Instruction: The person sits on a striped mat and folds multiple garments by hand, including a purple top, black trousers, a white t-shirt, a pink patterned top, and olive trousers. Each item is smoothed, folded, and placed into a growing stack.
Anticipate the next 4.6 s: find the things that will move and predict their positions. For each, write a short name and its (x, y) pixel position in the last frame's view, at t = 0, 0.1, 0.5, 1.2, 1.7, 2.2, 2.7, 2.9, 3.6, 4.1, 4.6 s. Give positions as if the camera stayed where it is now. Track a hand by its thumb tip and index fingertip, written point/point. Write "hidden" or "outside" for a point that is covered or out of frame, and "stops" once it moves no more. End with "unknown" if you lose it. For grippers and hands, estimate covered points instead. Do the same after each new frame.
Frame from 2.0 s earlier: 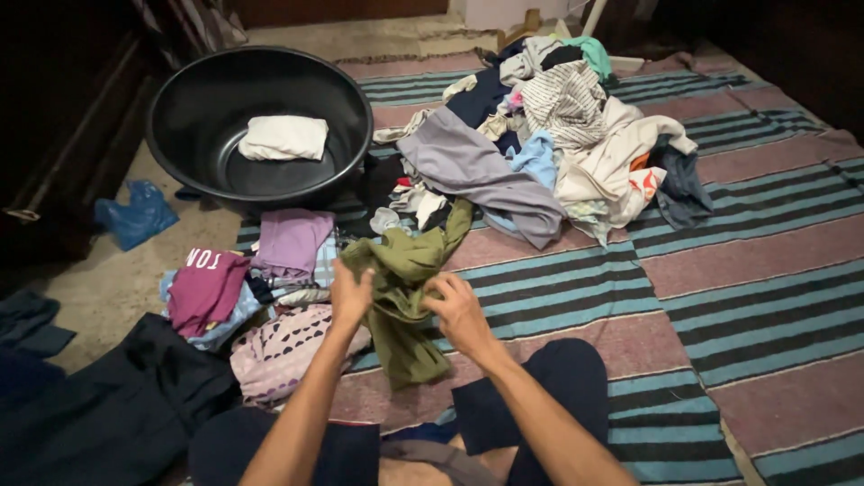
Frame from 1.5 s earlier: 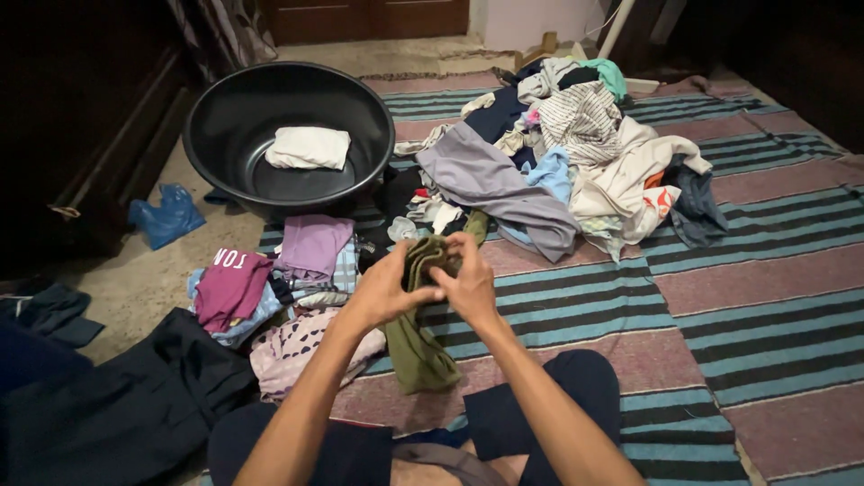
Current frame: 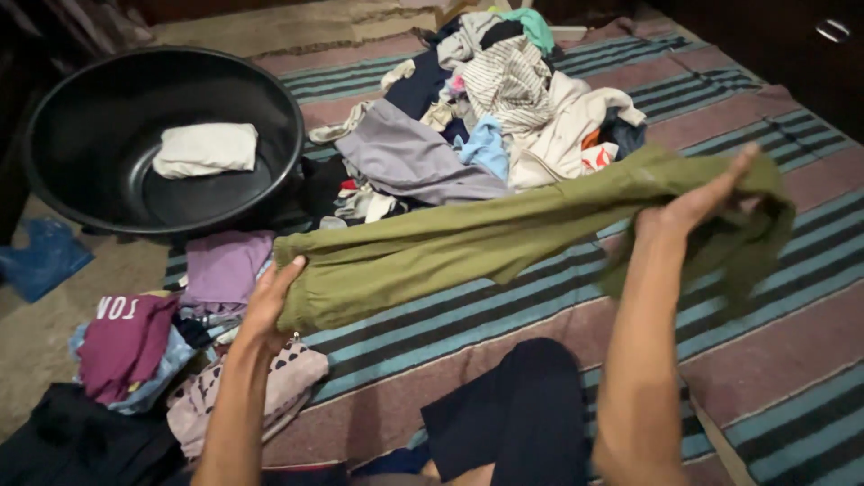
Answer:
olive green trousers: (520, 232) (530, 231) (513, 285) (483, 271) (481, 275) (462, 270) (438, 282) (446, 276) (447, 268) (471, 264) (465, 277)
left hand: (301, 261)/(309, 253) (311, 265)/(317, 256) (328, 312)/(297, 307) (310, 266)/(289, 245) (348, 290)/(336, 265) (357, 268)/(342, 263) (266, 278)/(256, 272) (306, 264)/(253, 258) (428, 303)/(440, 279) (421, 308)/(433, 287) (427, 324)/(438, 300)
right hand: (746, 158)/(744, 160) (720, 160)/(729, 174) (619, 283)/(622, 292) (637, 283)/(639, 285) (676, 305)/(664, 310) (501, 250)/(500, 237) (563, 255)/(564, 252) (651, 289)/(676, 311) (696, 238)/(696, 234) (721, 216)/(709, 202) (719, 287)/(729, 286)

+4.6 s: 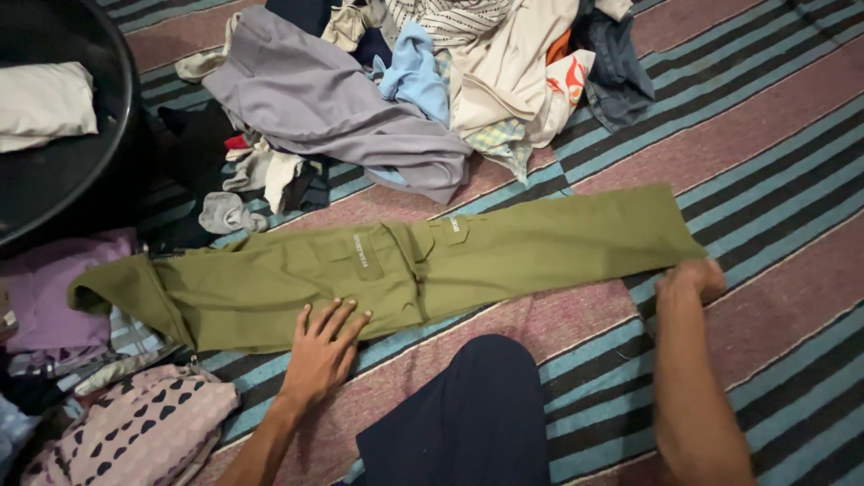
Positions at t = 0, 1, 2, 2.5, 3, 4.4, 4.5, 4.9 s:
olive green trousers: (402, 267) (413, 266) (438, 269) (436, 264) (438, 265) (393, 272) (427, 270) (465, 267)
left hand: (353, 344)/(363, 313) (267, 220)/(238, 201) (287, 300)/(259, 271) (280, 291)/(254, 263) (225, 269)/(173, 247) (260, 202)/(266, 215) (322, 207)/(339, 203) (399, 256)/(369, 256)
right hand: (707, 248)/(718, 244) (558, 217)/(557, 211) (696, 197)/(672, 195) (696, 198)/(680, 189) (667, 231)/(721, 252) (510, 263)/(519, 240) (514, 265)/(523, 244) (564, 233)/(558, 248)

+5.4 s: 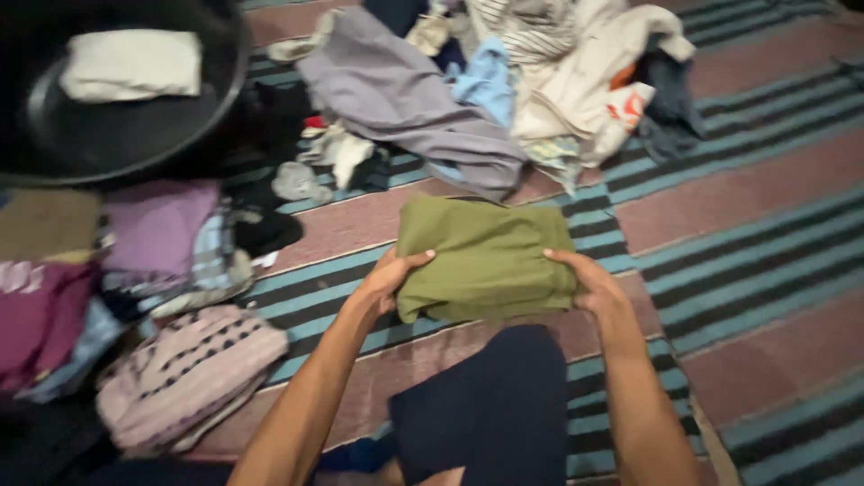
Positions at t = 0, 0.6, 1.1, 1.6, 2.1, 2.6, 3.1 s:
olive green trousers: (486, 259) (216, 320) outside outside outside stops
lavender-grey trousers: (408, 108) (408, 108) (408, 108) (408, 108) (408, 108) (397, 96) (392, 234)
small light blue garment: (486, 78) (486, 78) (486, 78) (486, 78) (486, 78) (486, 78) (420, 159)
left hand: (432, 256)/(436, 246) (122, 345)/(143, 307) outside outside (23, 365)/outside (271, 280)/(266, 259) (342, 274)/(360, 223)
right hand: (550, 255)/(544, 256) (327, 273)/(317, 269) (30, 382)/(62, 346) (147, 352)/(143, 337) (377, 225)/(379, 217) (466, 150)/(480, 127) (391, 335)/(409, 333)

